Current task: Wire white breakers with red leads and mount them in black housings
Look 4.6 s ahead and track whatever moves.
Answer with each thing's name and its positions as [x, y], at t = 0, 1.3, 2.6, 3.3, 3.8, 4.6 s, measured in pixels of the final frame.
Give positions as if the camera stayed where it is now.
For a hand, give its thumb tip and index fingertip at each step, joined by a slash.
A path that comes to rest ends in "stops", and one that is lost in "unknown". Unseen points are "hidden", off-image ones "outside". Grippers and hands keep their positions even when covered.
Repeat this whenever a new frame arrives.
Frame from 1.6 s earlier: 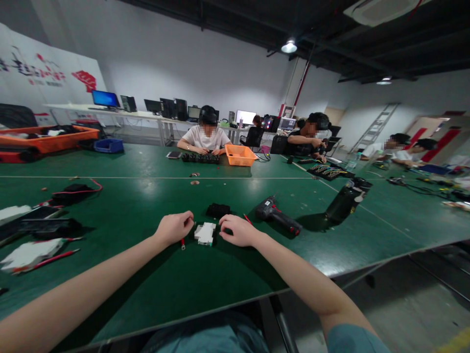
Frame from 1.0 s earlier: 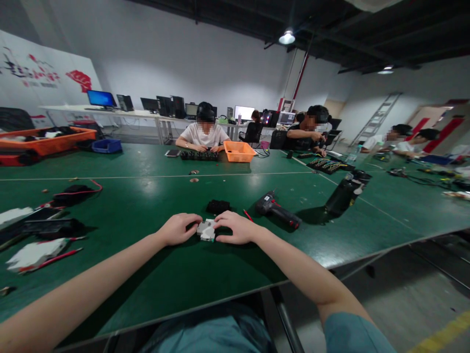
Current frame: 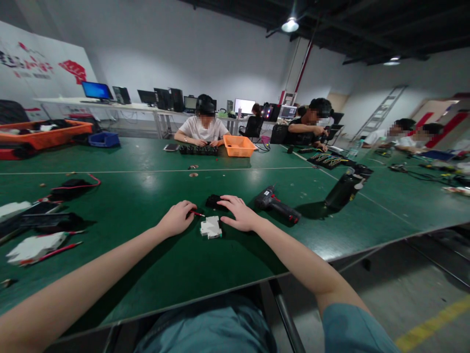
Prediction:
black plastic housing: [216, 202] [226, 202] stops
right hand: [223, 220]/[217, 204] [225, 211]/[225, 204] [215, 239]/[210, 218] [215, 239]/[210, 218] [217, 236]/[211, 215] [211, 231]/[208, 225]

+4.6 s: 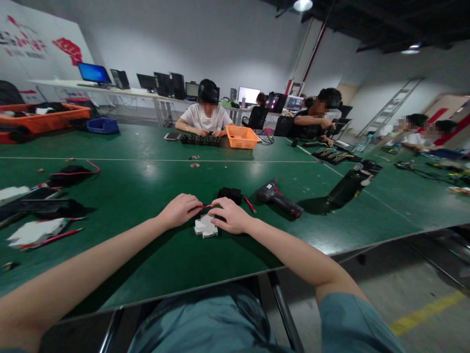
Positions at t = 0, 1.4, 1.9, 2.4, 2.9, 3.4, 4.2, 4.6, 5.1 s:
white circuit breaker: [206, 227] [206, 227] [206, 227] [206, 227] [208, 228] [206, 212] [207, 207] [209, 211] [213, 211]
short red lead: [206, 207] [226, 209] [226, 209] [226, 209] [226, 209] [226, 209] [226, 209] [226, 209] hidden
short red lead: [250, 205] [247, 195] [247, 199] [245, 203] [242, 205] [238, 198] [233, 204] [222, 217] [210, 230]
left hand: [202, 210]/[204, 208] [200, 213]/[206, 212] [201, 214]/[205, 214] [202, 221]/[201, 219] [201, 240]/[204, 219] [200, 212]/[205, 201] [205, 213]/[206, 204] [205, 217]/[209, 204] [206, 218]/[210, 203]
right hand: [211, 222]/[209, 216] [243, 190]/[249, 200] [247, 200]/[249, 200] [245, 192]/[248, 197] [243, 195]/[248, 200] [245, 188]/[247, 196] [239, 195]/[239, 201] [226, 207]/[226, 212] [220, 223]/[227, 228]

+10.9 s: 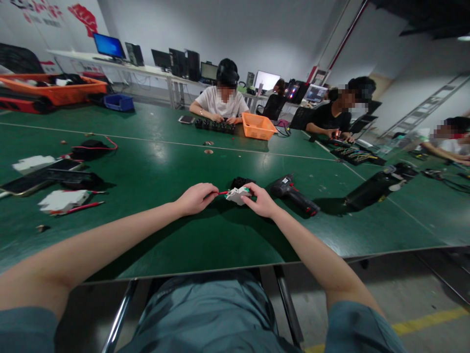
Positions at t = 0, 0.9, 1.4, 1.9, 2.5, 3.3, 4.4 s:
black and red cordless drill: [294, 194] [294, 194] [294, 194] [292, 193] [290, 192] [313, 207] [276, 213]
left hand: [216, 195]/[218, 195] [219, 202]/[220, 202] [218, 204]/[221, 199] [219, 202]/[220, 203] [228, 207]/[226, 199] [230, 207]/[225, 204] [229, 207]/[225, 204]

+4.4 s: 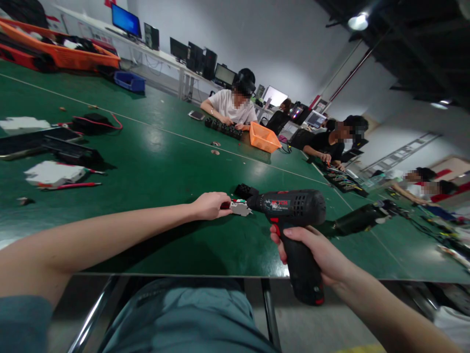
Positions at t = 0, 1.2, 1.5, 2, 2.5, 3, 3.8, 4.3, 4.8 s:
black and red cordless drill: [295, 229] [295, 229] [295, 229] [294, 229] [321, 218] [286, 209] [291, 210] stops
right hand: [282, 228]/[273, 232] [281, 228]/[274, 232] [280, 228]/[274, 233] [280, 228]/[274, 233] [309, 216]/[296, 214] [286, 217]/[292, 216] [258, 194]/[255, 190] [256, 198]/[252, 195] [255, 199]/[252, 195]

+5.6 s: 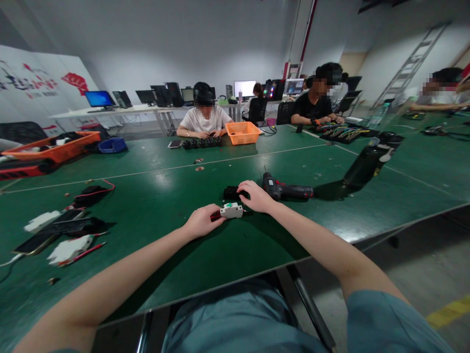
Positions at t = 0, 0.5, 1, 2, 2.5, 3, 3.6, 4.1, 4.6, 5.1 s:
white circuit breaker: [231, 211] [232, 211] [232, 211] [215, 218] [211, 219] stops
short red lead: [246, 212] [246, 212] [246, 212] [246, 212] [246, 212] [232, 208] [237, 205] [238, 202] [233, 204] [236, 213]
short red lead: [216, 215] [216, 215] [217, 215] [197, 222] [193, 224] stops
left hand: [225, 218]/[223, 216] [224, 219]/[223, 215] [225, 216]/[225, 210] [207, 223]/[207, 218] [201, 226]/[203, 220] [201, 227]/[202, 218] [198, 230]/[199, 223] [195, 226]/[200, 225] [198, 227]/[200, 221] [199, 229]/[201, 221]
right hand: [242, 196]/[238, 194] [242, 196]/[238, 194] [242, 197]/[238, 194] [242, 197]/[237, 195] [240, 201]/[237, 200] [240, 210]/[242, 209] [241, 197]/[241, 199] [237, 201]/[235, 203] [238, 206]/[234, 206] [241, 212]/[239, 212]

